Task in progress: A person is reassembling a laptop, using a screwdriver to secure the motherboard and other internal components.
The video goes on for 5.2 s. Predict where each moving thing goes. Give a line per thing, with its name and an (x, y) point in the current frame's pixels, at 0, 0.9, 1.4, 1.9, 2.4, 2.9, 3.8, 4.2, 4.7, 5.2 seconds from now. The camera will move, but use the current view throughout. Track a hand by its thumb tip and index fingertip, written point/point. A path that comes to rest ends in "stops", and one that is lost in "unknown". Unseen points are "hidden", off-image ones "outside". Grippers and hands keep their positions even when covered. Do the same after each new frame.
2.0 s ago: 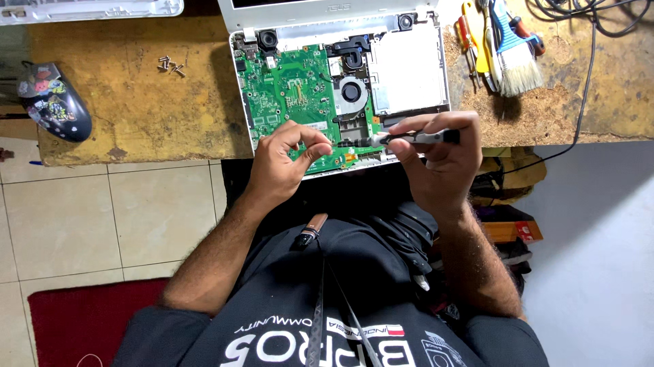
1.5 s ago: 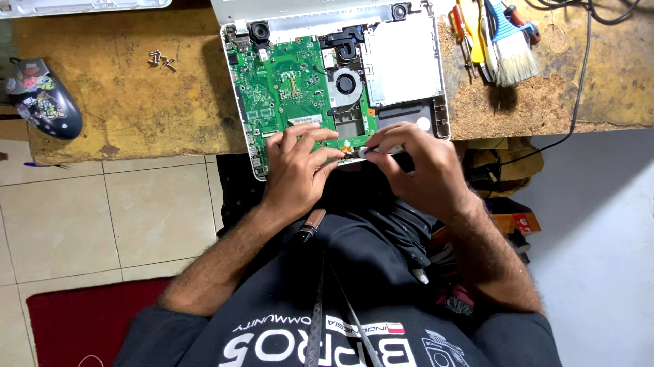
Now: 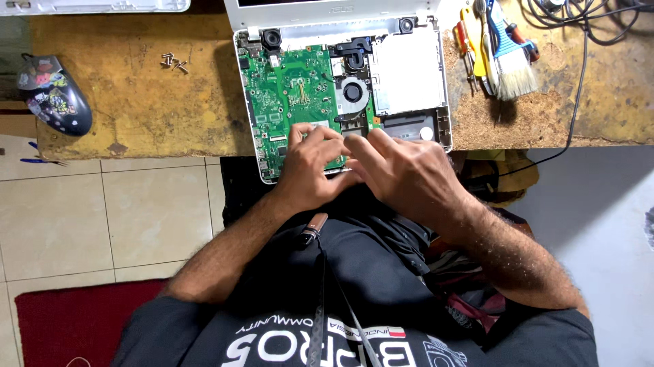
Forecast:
silver and black screwdriver: hidden hidden hidden (374, 159) (376, 166) (385, 169) (385, 170) (416, 140) (404, 110) (410, 87)
black insulating sheet: hidden hidden hidden outside outside outside outside hidden (333, 75) (302, 90)
left hand: (366, 175)/(351, 159) (363, 172)/(347, 159) (356, 170)/(357, 152) (238, 63)/(227, 54) outside outside outside (220, 13)/outside (281, 127)/(221, 64) (284, 116)/(276, 102)
right hand: (358, 161)/(352, 144) (354, 160)/(358, 159) (352, 161)/(350, 154) (347, 167)/(357, 149) (372, 160)/(373, 160) (379, 163)/(380, 162) (384, 161)/(380, 160) (407, 108)/(394, 130) (370, 112)/(374, 86) (363, 86)/(374, 61)

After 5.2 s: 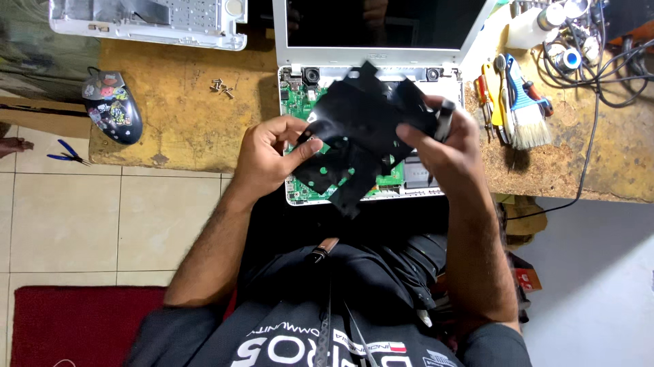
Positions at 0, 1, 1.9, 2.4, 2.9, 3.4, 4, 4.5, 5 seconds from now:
silver and black screwdriver: (439, 133) (369, 101) (371, 100) (371, 103) (384, 131) (378, 140) (377, 151) (376, 149) (361, 165)
black insulating sheet: (363, 135) (330, 133) (335, 131) (339, 130) (337, 132) (348, 133) (344, 130) stops
left hand: (320, 145)/(314, 132) (296, 136)/(281, 136) (289, 133)/(280, 121) (320, 150)/(319, 119) (339, 147)/(345, 119) (341, 153)/(346, 123) (322, 183)/(322, 129) (325, 189)/(321, 130) (322, 188)/(322, 142)
right hand: (396, 127)/(408, 106) (340, 111)/(362, 104) (341, 109)/(356, 85) (342, 113)/(354, 76) (369, 130)/(365, 111) (361, 140)/(362, 118) (350, 165)/(358, 126) (350, 165)/(358, 127) (339, 170)/(332, 147)

